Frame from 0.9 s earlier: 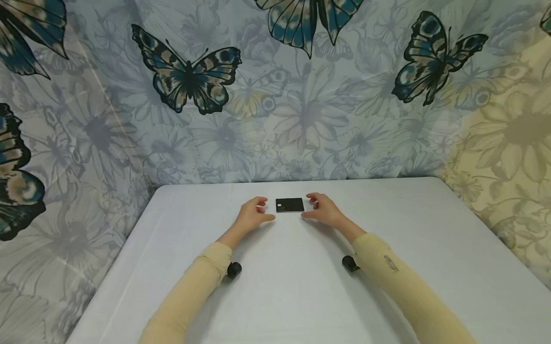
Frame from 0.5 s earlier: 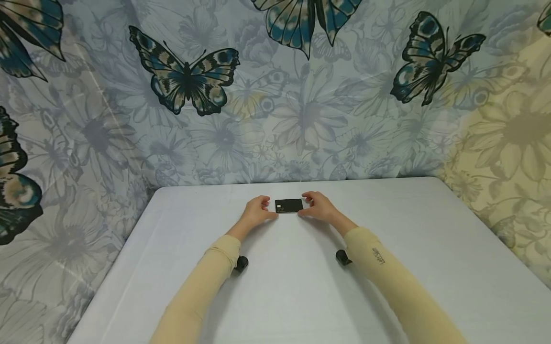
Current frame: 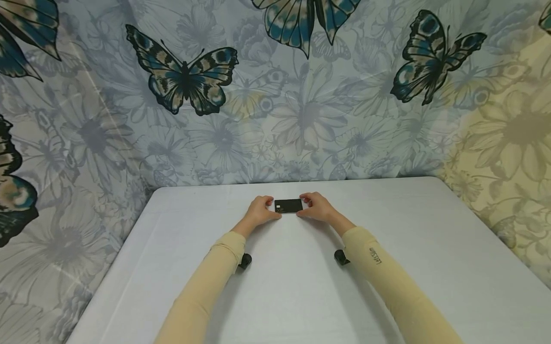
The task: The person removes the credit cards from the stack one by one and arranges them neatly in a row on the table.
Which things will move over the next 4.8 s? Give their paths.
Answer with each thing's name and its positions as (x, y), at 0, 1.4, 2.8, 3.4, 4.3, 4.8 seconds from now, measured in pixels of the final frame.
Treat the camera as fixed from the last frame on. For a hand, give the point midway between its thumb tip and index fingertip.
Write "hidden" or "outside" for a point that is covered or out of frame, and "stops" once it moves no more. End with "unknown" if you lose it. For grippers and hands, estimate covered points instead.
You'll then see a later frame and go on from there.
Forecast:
black credit card: (288, 205) (286, 204) (287, 202) (284, 207) (261, 227) (237, 239)
left hand: (284, 207) (285, 205) (284, 203) (280, 207) (256, 229) (233, 241)
right hand: (306, 205) (304, 205) (304, 202) (303, 207) (283, 227) (259, 239)

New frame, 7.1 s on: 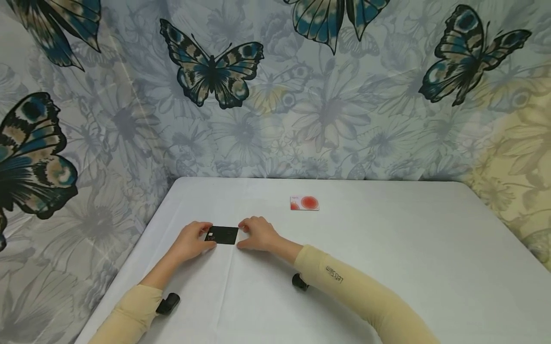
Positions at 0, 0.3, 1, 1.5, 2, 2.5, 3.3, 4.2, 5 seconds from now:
left hand: (220, 235) (235, 234) (272, 242) (290, 248) (299, 253) (301, 249) (303, 228) (303, 212) (301, 206)
right hand: (245, 237) (258, 238) (291, 244) (310, 250) (322, 255) (324, 249) (324, 229) (326, 211) (324, 205)

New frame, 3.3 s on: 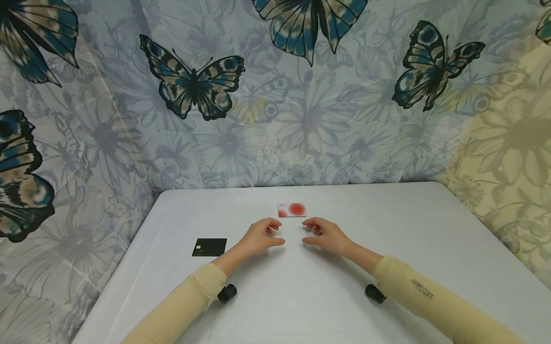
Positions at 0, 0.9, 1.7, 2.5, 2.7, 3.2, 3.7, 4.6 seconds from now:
left hand: (290, 234) (289, 218) (288, 212) (289, 212) (289, 212) (289, 209) (287, 207) (281, 219)
right hand: (311, 233) (312, 215) (310, 209) (309, 210) (309, 210) (309, 208) (309, 206) (304, 219)

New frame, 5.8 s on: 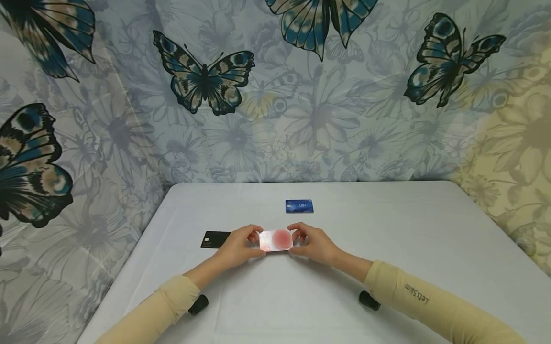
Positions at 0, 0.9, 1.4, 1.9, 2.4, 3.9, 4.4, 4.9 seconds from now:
white and red credit card: (276, 240) (256, 241) (251, 240) stops
left hand: (272, 243) (252, 244) (247, 241) (245, 241) (245, 240) (270, 241) (285, 245) (295, 247)
right hand: (296, 241) (275, 243) (270, 242) (268, 242) (268, 242) (282, 245) (298, 251) (309, 251)

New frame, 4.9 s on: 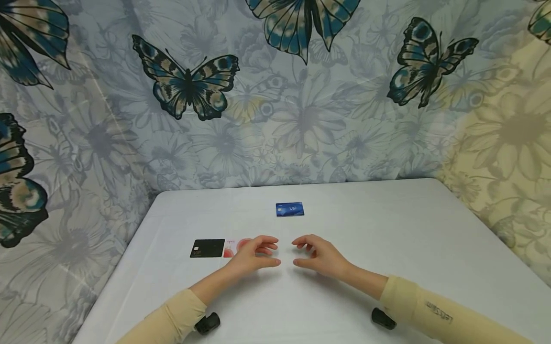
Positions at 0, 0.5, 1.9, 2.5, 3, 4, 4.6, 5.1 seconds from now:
blue credit card: (290, 208) (290, 208) (290, 208) (289, 208) (289, 208) (289, 206) (288, 212) (287, 221)
left hand: (286, 251) (289, 247) (290, 213) (288, 211) (288, 211) (287, 208) (286, 214) (284, 222)
right hand: (300, 254) (310, 246) (309, 209) (306, 209) (306, 208) (306, 206) (306, 212) (306, 222)

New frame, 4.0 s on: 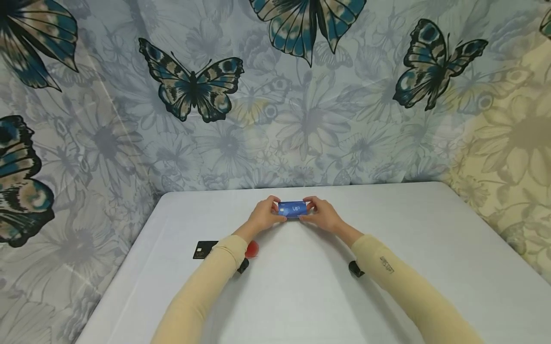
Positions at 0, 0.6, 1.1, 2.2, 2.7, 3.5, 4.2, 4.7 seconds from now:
blue credit card: (293, 208) (291, 214) (290, 224) (284, 244) (278, 245) stops
left hand: (290, 210) (289, 216) (287, 225) (279, 247) (274, 248) stops
right hand: (310, 209) (310, 215) (310, 224) (304, 244) (298, 247) stops

